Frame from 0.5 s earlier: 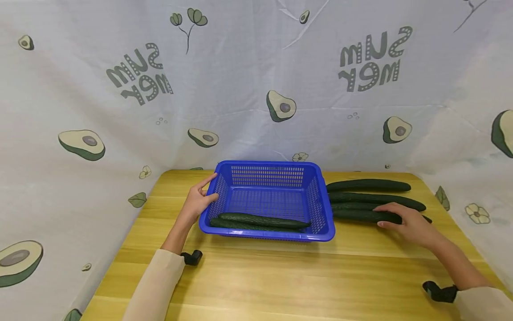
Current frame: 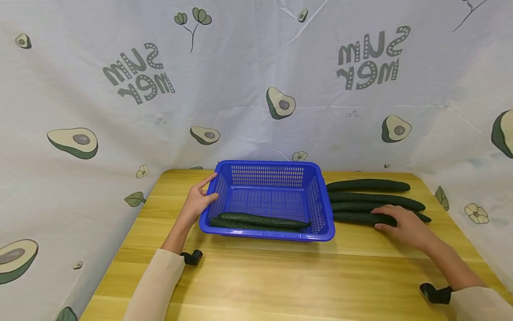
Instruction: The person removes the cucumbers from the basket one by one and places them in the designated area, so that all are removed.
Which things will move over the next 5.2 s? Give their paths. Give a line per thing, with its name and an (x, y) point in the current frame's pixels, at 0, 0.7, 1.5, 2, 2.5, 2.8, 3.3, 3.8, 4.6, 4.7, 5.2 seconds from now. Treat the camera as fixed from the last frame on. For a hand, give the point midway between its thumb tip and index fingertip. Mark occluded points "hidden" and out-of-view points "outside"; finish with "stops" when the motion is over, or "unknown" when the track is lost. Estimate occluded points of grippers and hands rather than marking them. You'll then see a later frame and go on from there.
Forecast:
dark green cucumber: (374, 219) (367, 229) stops
dark green cucumber with a stem tip: (264, 220) (264, 220) (264, 220) (264, 220) (264, 220) (264, 220) (264, 220) (262, 218) (270, 211) (271, 209) (275, 198)
right hand: (385, 221) (380, 212) (334, 194) (303, 197) (281, 203) (276, 208) (276, 220) (277, 221) (277, 215) (278, 213) (284, 201)

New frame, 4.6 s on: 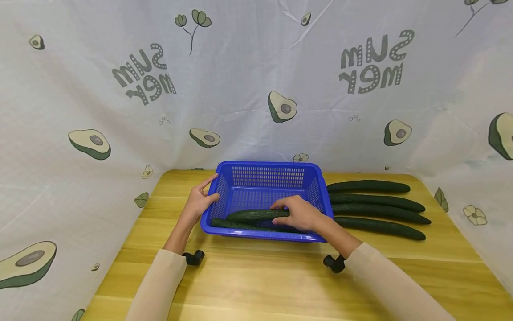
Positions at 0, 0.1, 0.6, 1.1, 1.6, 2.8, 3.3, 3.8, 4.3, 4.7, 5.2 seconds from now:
dark green cucumber with a stem tip: (273, 214) (274, 212) (278, 201) (301, 197) (323, 203) (393, 217) (395, 234) (389, 238) (385, 236) (385, 236) (381, 238)
right hand: (281, 218) (281, 216) (287, 203) (312, 200) (336, 206) (407, 220) (405, 238) (397, 240) (396, 239) (394, 236) (378, 222)

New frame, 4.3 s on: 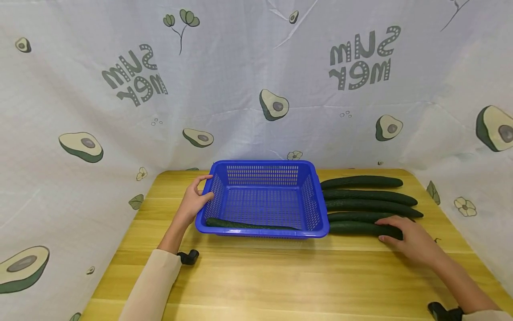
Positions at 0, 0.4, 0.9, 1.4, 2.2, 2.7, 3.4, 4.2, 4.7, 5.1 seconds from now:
right hand: (388, 233) (386, 230) (370, 217) (341, 205) (292, 206) (268, 212) (260, 222) (264, 230) (259, 223) (256, 221)

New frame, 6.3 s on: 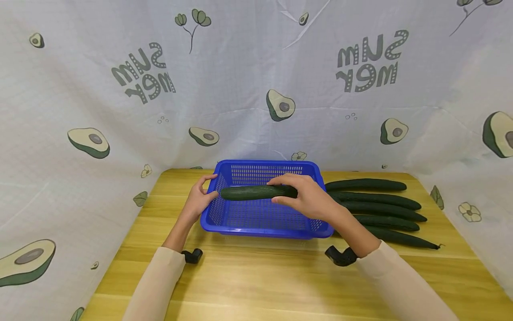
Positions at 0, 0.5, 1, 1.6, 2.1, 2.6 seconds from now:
dark green cucumber: (277, 192) (313, 193) (349, 198) (389, 212) (396, 237) (391, 243)
right hand: (279, 194) (315, 195) (349, 198) (387, 212) (393, 237) (386, 244)

